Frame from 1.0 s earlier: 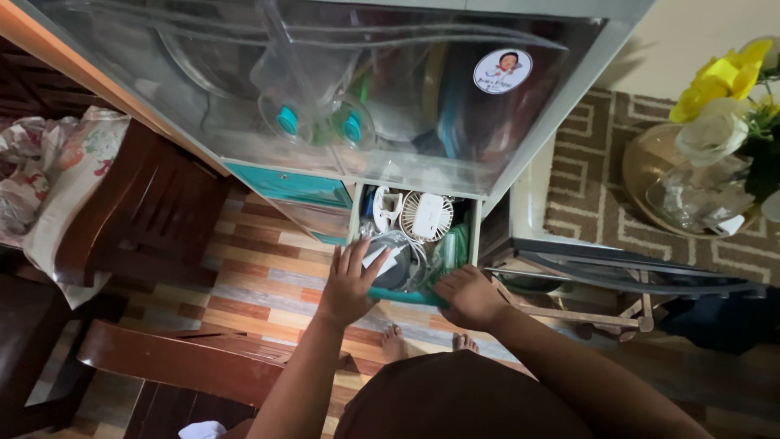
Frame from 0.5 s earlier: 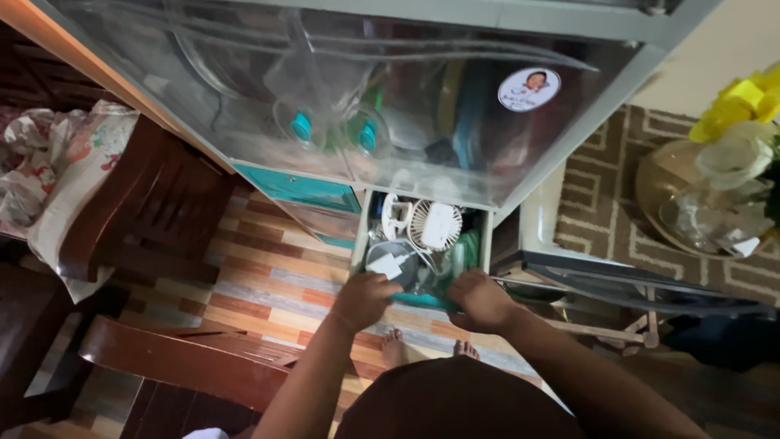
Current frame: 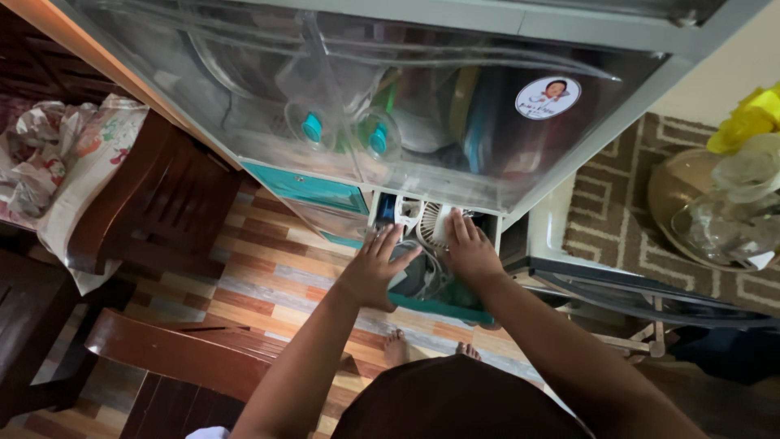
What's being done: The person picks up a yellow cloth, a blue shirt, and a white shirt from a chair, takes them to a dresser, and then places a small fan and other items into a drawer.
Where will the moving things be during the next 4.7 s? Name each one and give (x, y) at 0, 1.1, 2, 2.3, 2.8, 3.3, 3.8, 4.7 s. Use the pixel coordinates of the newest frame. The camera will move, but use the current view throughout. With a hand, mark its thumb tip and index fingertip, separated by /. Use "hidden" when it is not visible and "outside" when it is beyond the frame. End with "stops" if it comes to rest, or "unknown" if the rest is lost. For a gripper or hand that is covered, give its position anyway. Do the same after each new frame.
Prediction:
teal-fronted plastic drawer: (433, 262) (433, 262) (429, 252) (431, 245) (433, 251) (433, 263) stops
small white fan: (429, 223) (431, 218) (436, 216) (436, 216) (438, 218) (432, 237) (446, 275) (451, 263)
left hand: (391, 307)/(418, 248) (418, 205)/(395, 206) (411, 298)/(403, 290) (410, 287)/(405, 274) (418, 211)/(397, 202) (406, 239)/(393, 239) (417, 258)/(416, 250) (420, 245)/(412, 228)
right hand: (441, 257)/(450, 216) (450, 242)/(455, 211) (452, 309)/(456, 285) (455, 300)/(461, 287) (449, 313)/(462, 302) (451, 320)/(463, 293) (457, 297)/(467, 254) (455, 283)/(474, 244)

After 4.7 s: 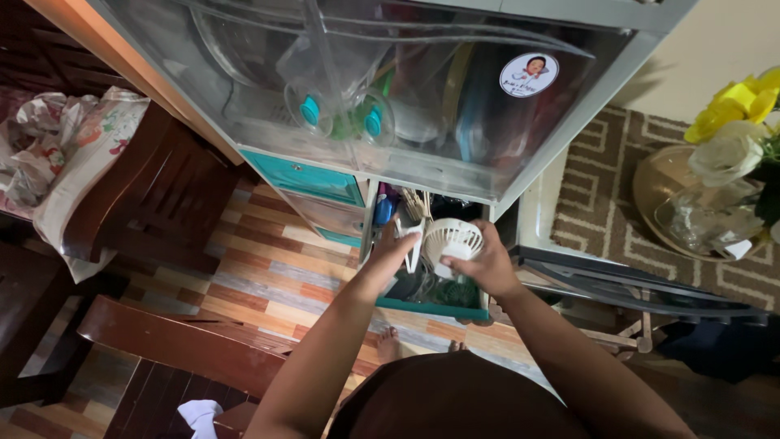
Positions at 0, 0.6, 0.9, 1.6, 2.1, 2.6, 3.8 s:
teal-fronted plastic drawer: (429, 259) (429, 259) (429, 259) (429, 259) (423, 242) (424, 232) (422, 233)
small white fan: (441, 245) (430, 224) (433, 219) (433, 208) (434, 201) stops
left hand: (412, 231)/(405, 217) (404, 202)/(399, 217) (409, 211)/(398, 214) (417, 210)/(398, 200) (389, 281)/(391, 273) (386, 265)/(391, 245) (383, 269)/(392, 245)
right hand: (445, 266)/(464, 230) (432, 229)/(467, 217) (441, 230)/(469, 218) (437, 223)/(473, 206) (447, 300)/(442, 278) (437, 280)/(434, 264) (439, 284)/(437, 255)

